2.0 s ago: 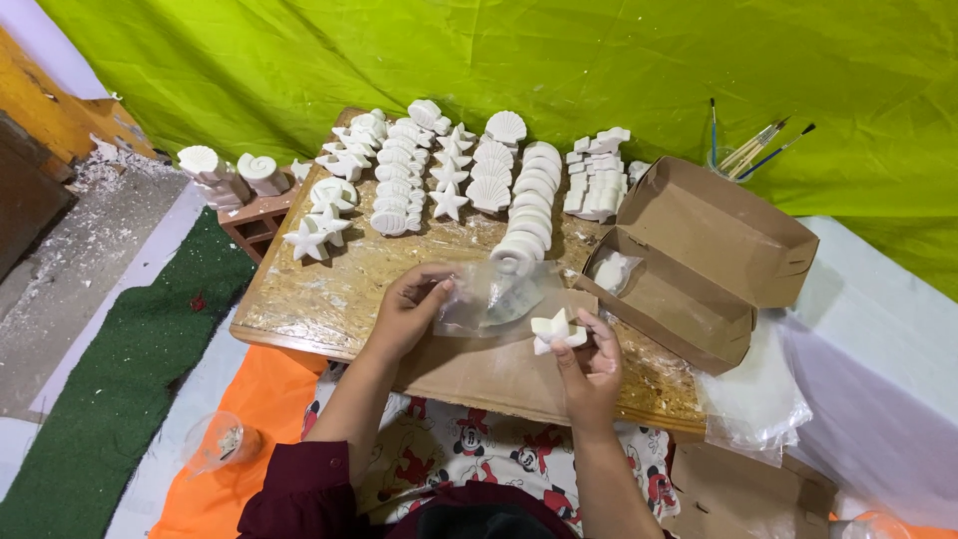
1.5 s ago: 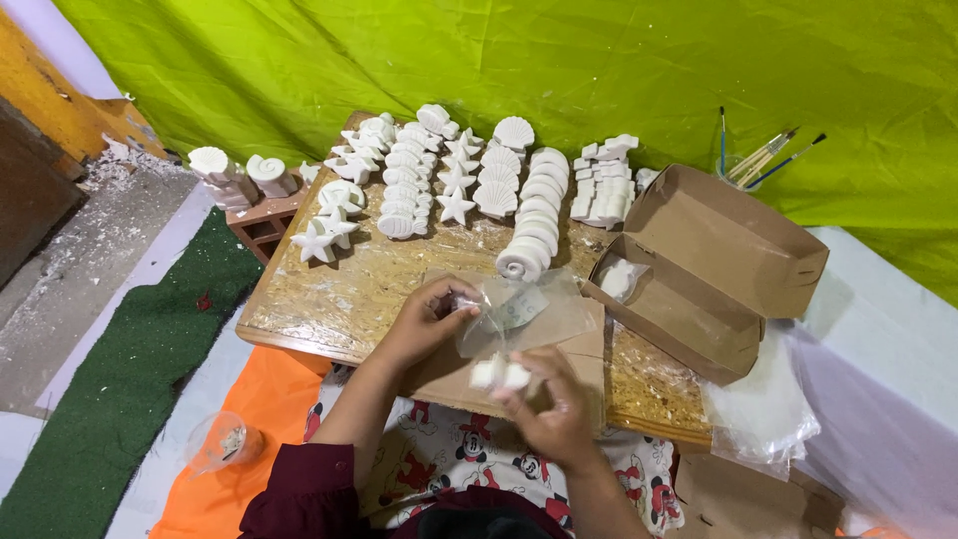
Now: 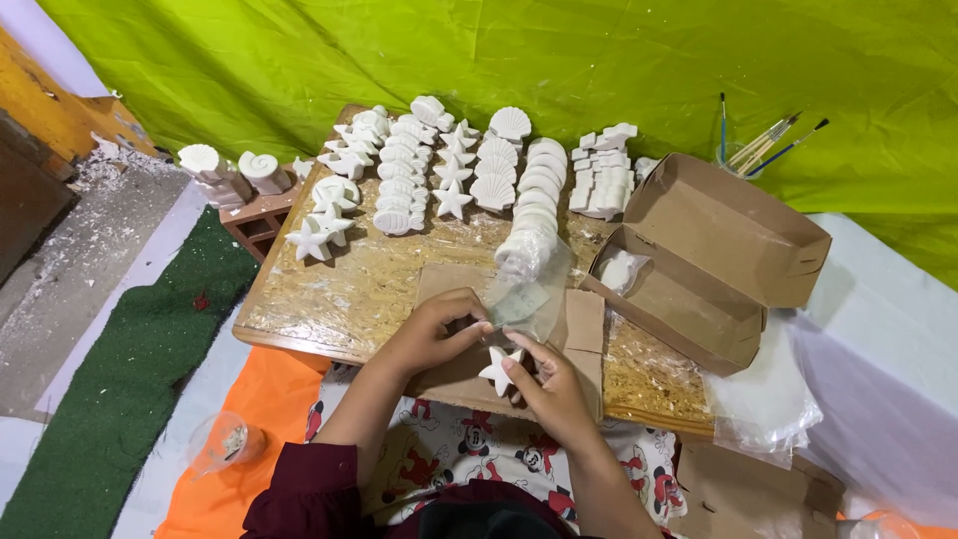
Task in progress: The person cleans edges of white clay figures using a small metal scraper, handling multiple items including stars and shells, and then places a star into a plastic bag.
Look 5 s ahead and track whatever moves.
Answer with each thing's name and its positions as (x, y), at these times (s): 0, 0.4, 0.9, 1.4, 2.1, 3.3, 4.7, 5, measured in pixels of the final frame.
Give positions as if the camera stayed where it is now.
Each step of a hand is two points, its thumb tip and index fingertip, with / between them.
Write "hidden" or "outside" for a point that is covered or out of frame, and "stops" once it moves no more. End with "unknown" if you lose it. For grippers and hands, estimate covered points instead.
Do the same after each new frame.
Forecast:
white clay star: (501, 368) (500, 369) (512, 354) (498, 363) (522, 333) (512, 359) (542, 348) (512, 384)
small clear plastic bag: (528, 289) (525, 281) (503, 277) (504, 282) (503, 280) (493, 302) (496, 366) (504, 406)
left hand: (490, 331)/(494, 329) (489, 335)/(489, 339) (487, 330)/(487, 337) (488, 338)/(491, 341) (496, 349)/(493, 348) (463, 291)/(452, 250) (483, 352)/(490, 299) (492, 403)/(510, 381)
right hand: (504, 363)/(507, 329) (504, 365)/(519, 311) (516, 356)/(528, 322) (504, 364)/(526, 334) (531, 345)/(551, 312) (531, 368)/(533, 351) (554, 356)/(566, 348) (520, 408)/(521, 385)

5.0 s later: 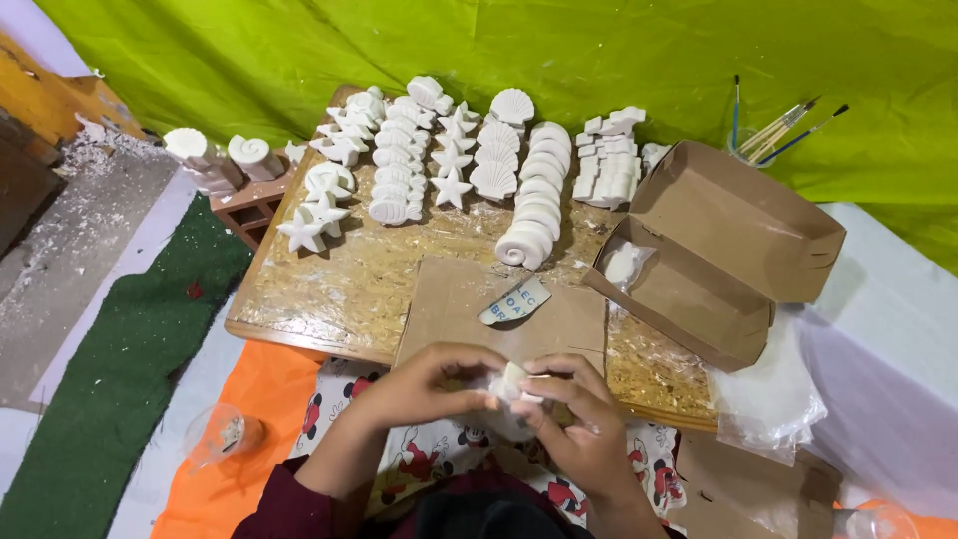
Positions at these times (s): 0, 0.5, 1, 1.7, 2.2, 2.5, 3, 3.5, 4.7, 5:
white clay star: (513, 385) (519, 360) (536, 344) (526, 371) hidden hidden hidden (539, 308) (532, 313) (528, 318)
small clear plastic bag: (506, 407) (507, 402) (530, 387) (521, 405) (524, 395) (526, 396) (547, 362) (530, 352) stops
left hand: (493, 403)/(512, 381) (505, 365)/(518, 350) (508, 334)/(525, 322) (502, 347)/(512, 346) (487, 361)/(501, 362) (487, 361)/(499, 365) (518, 325)/(527, 321) (503, 377)/(508, 292) (511, 362)/(516, 355) (510, 347)/(515, 349)
right hand: (522, 410)/(523, 387) (534, 395)/(544, 374) (569, 360)/(564, 352) (563, 395)/(560, 389) (569, 409)/(569, 404) (576, 406)/(574, 402) (519, 382)/(521, 354) (552, 340)/(548, 329) (536, 355)/(534, 344) (539, 376)/(535, 365)

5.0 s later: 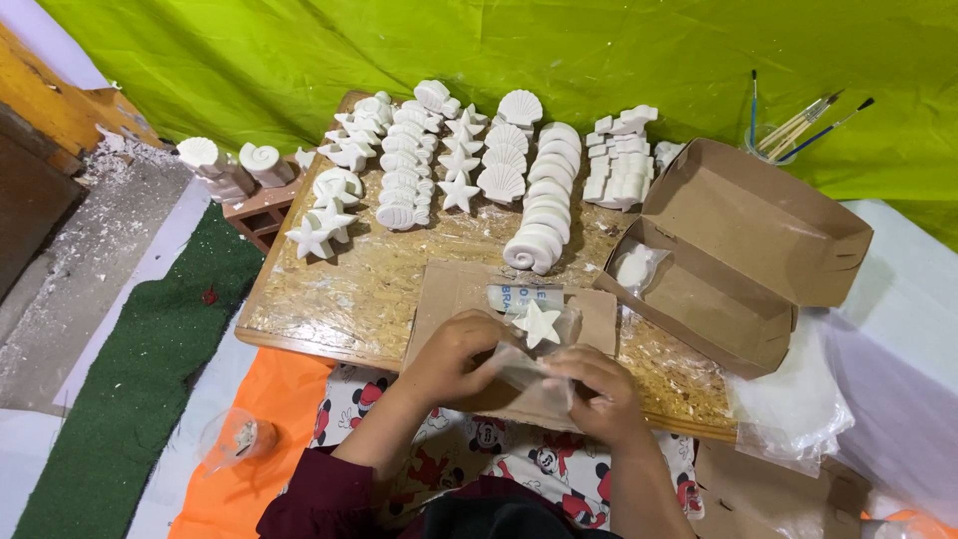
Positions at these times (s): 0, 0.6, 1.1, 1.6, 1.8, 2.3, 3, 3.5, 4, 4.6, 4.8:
left hand: (518, 355)/(523, 356) (507, 355)/(515, 358) (507, 357)/(520, 354) (506, 359)/(515, 350) (506, 360)/(512, 352) (505, 356)/(514, 357) (498, 359)/(504, 355) (490, 352)/(494, 335) (507, 352)/(512, 316) (508, 341)/(523, 308) (507, 353)/(528, 336)
right hand: (548, 384)/(543, 372) (575, 370)/(571, 366) (583, 375)/(577, 372) (580, 391)/(580, 349) (580, 365)/(582, 366) (583, 367)/(580, 367) (578, 358)/(575, 355) (577, 353)/(573, 349) (588, 337)/(586, 331) (577, 346)/(607, 303) (568, 350)/(589, 310)

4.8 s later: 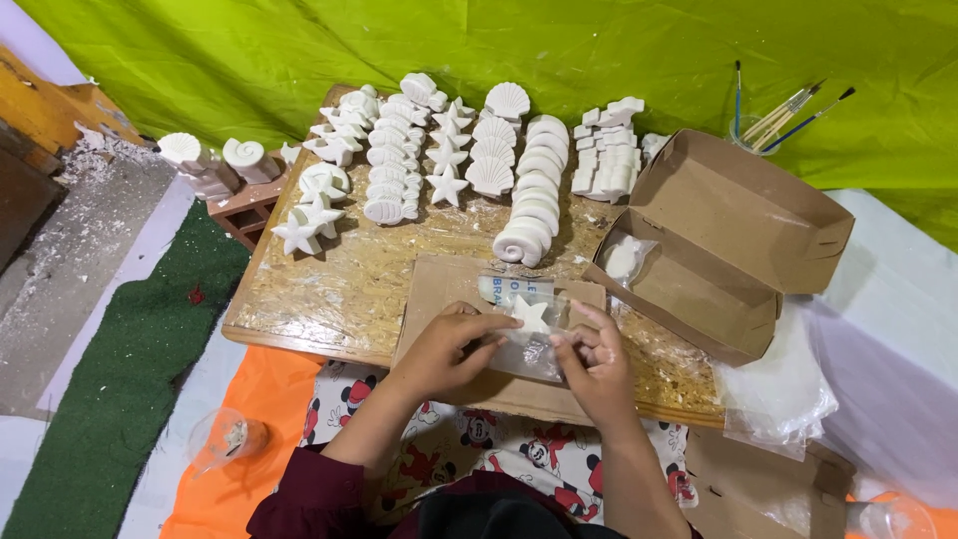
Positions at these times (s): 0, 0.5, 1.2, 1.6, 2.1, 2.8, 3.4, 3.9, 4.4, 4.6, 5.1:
white clay star: (530, 316) (530, 316) (530, 316) (530, 316) (530, 316) (523, 326) (522, 327) (522, 321) (522, 324) (523, 324) (520, 335)
left hand: (498, 346)/(519, 328) (495, 348)/(515, 335) (503, 364)/(512, 354) (517, 391)/(514, 349) (500, 337)/(502, 335) (491, 336)/(502, 315) (497, 331)/(499, 330) (499, 323)/(487, 327) (496, 371)/(517, 335) (492, 363)/(517, 335) (503, 350)/(514, 326)
right hand: (559, 342)/(579, 302) (547, 347)/(547, 316) (512, 386)/(514, 375) (529, 367)/(525, 363) (529, 368)/(545, 336) (554, 341)/(560, 323) (548, 351)/(558, 328) (507, 371)/(498, 343) (522, 367)/(510, 335) (524, 368)/(509, 332) (529, 363)/(523, 329)

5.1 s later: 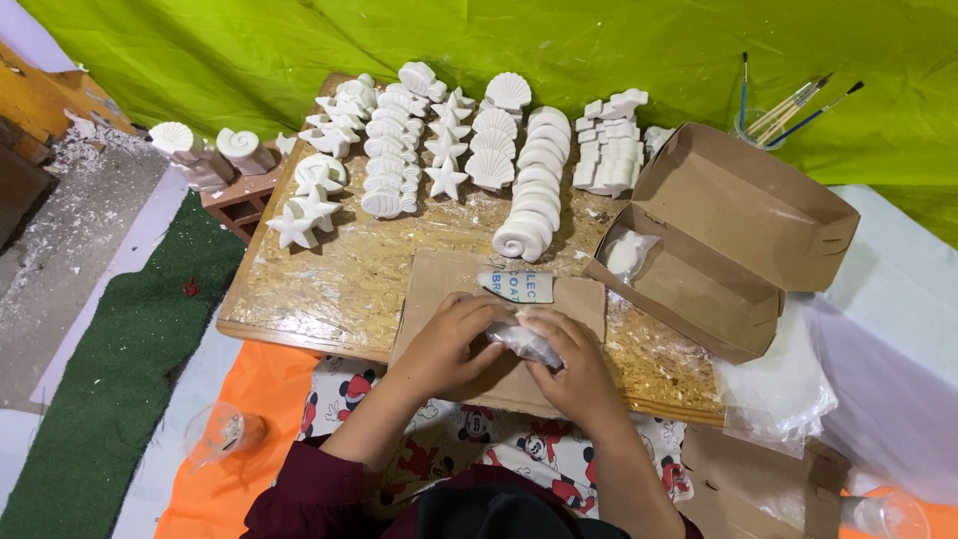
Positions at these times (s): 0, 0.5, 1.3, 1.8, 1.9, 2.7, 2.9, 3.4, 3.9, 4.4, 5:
white clay star: (521, 332) (533, 341) (629, 310) (668, 269) (663, 268) (645, 273) (653, 272) stops
small clear plastic bag: (522, 338) (533, 343) (626, 309) (671, 266) (666, 265) (647, 272) (654, 272) (650, 268) (658, 269) stops
left hand: (503, 347)/(514, 323) (501, 330)/(505, 335) (502, 325)/(503, 347) (512, 334)/(513, 341) (510, 333)/(514, 337) (509, 337)/(510, 338) (510, 336)/(511, 339) (508, 336)/(510, 341) (454, 294)/(473, 310) (486, 152)/(484, 125) (494, 206)/(502, 141)
right hand: (529, 359)/(523, 326) (538, 360)/(546, 334) (641, 309)/(668, 297) (669, 255)/(678, 238) (670, 252)/(677, 235) (658, 265)/(672, 259) (692, 253)/(698, 243) (645, 270)/(646, 262) (704, 252)/(709, 226) (713, 236)/(725, 223) (705, 246)/(708, 233)

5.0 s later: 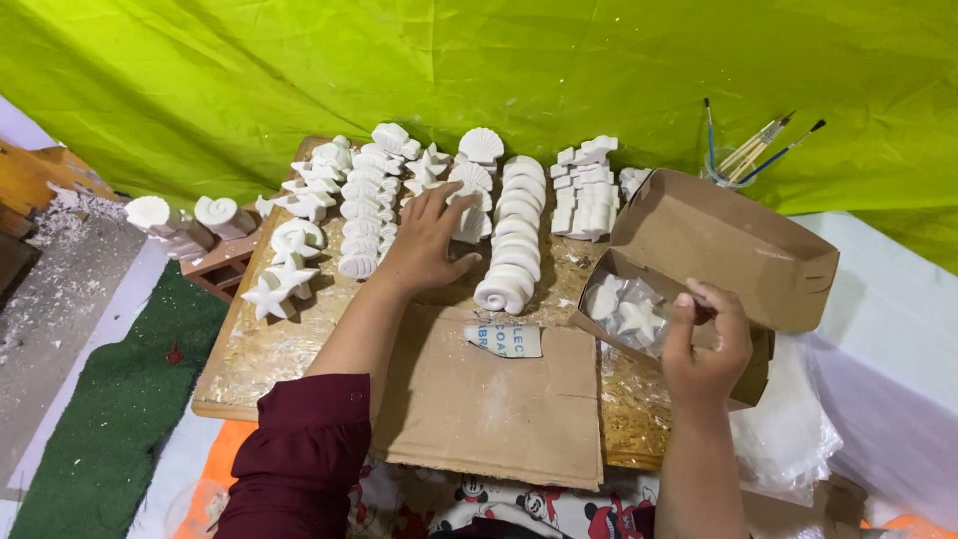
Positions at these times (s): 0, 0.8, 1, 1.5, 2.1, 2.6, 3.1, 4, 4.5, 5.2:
sandpaper scrap with blue lettering: (504, 340) (488, 338) (483, 336) (479, 343) (531, 295) (535, 283) (545, 294) (536, 305) (557, 287) (566, 278)
white clay scallop shell: (473, 225) (475, 224) (472, 211) (463, 211) (487, 243) (498, 260) (505, 270) (504, 275) (502, 277) (514, 288)
left hand: (474, 261)/(476, 198) (469, 244)/(483, 204) (480, 236)/(473, 186) (449, 203)/(467, 193) (462, 212)/(516, 238) (480, 228)/(528, 242) (488, 238)/(527, 243) (492, 242)/(525, 258) (493, 240)/(534, 260) (516, 253)/(541, 289)
right hand: (687, 294)/(688, 282) (492, 380)/(498, 346) (489, 372)/(495, 349) (489, 357)/(494, 352) (541, 307)/(542, 302) (528, 308)/(534, 289) (530, 310)/(518, 287) (524, 325)/(507, 301) (542, 304)/(529, 280) (550, 294)/(539, 271)

